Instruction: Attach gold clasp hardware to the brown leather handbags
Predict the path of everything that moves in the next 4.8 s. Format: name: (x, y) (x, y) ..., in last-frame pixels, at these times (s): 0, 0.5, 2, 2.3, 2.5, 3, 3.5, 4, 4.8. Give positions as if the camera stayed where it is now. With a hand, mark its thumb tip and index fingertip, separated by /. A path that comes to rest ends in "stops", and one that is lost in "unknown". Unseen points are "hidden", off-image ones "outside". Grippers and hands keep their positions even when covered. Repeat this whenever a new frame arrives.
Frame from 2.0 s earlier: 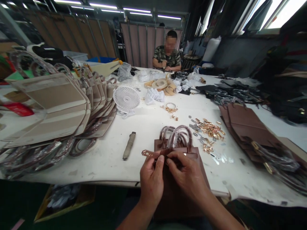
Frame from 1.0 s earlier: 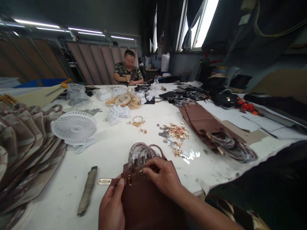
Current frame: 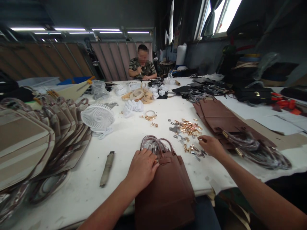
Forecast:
brown leather handbag panel with straps and beige lining: (163, 188) (159, 193) (163, 201) (163, 202) (163, 203) (165, 201) (168, 189) (157, 176) (143, 159)
small gold strap loop: (200, 139) hidden (172, 162) (172, 164) (172, 164) (172, 163) (169, 163) (170, 164) hidden
gold clasp: hidden hidden hidden hidden hidden hidden hidden (191, 146) (163, 172)
left hand: (158, 163)/(156, 163) (173, 157)/(173, 150) unknown
right hand: (202, 142)/(198, 140) (161, 171)/(160, 172) (174, 168)/(170, 163) (174, 170)/(170, 166) (174, 171)/(169, 169) (174, 169)/(168, 159) (180, 158)/(178, 155) (193, 148)/(191, 147) (169, 172)/(168, 171)

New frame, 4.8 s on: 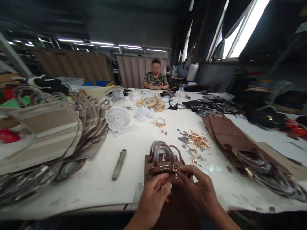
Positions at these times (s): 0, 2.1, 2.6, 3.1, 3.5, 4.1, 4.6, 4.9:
brown leather handbag panel with straps and beige lining: (170, 195) (170, 195) (170, 195) (170, 195) (170, 195) (169, 202) (174, 193) (175, 191)
gold clasp: (176, 171) hidden hidden (168, 182) (169, 177) (156, 177) (178, 162) (177, 164)

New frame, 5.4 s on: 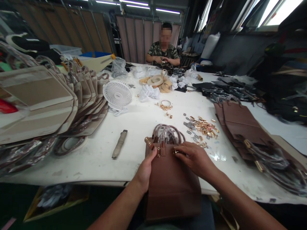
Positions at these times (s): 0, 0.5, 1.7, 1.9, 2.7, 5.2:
brown leather handbag panel with straps and beige lining: (173, 179) (172, 179) (172, 181) (172, 180) (170, 181) (142, 100)
gold clasp: (176, 151) (174, 151) (172, 152) (171, 152) (169, 152) hidden
bunch of small gold fittings: (166, 109) (166, 109) (166, 109) (166, 109) (166, 109) (157, 109)
left hand: (158, 148)/(170, 148) (158, 148)/(169, 148) (159, 148)/(166, 146) (160, 148)/(165, 144) (157, 147)/(161, 142) unknown
right hand: (178, 152)/(172, 151) (178, 153)/(171, 149) (173, 154)/(174, 156) (173, 154)/(174, 157) (172, 156)/(171, 158) (155, 109)/(154, 109)

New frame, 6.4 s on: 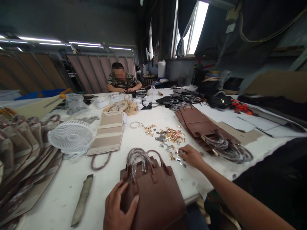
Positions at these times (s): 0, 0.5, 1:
gold clasp: (179, 151) (156, 185) (145, 200)
left hand: (134, 196)/(126, 185) (146, 198)/(146, 184) (143, 200)/(149, 189)
right hand: (181, 154)/(179, 151) (160, 187)/(161, 195) (149, 202)/(145, 200)

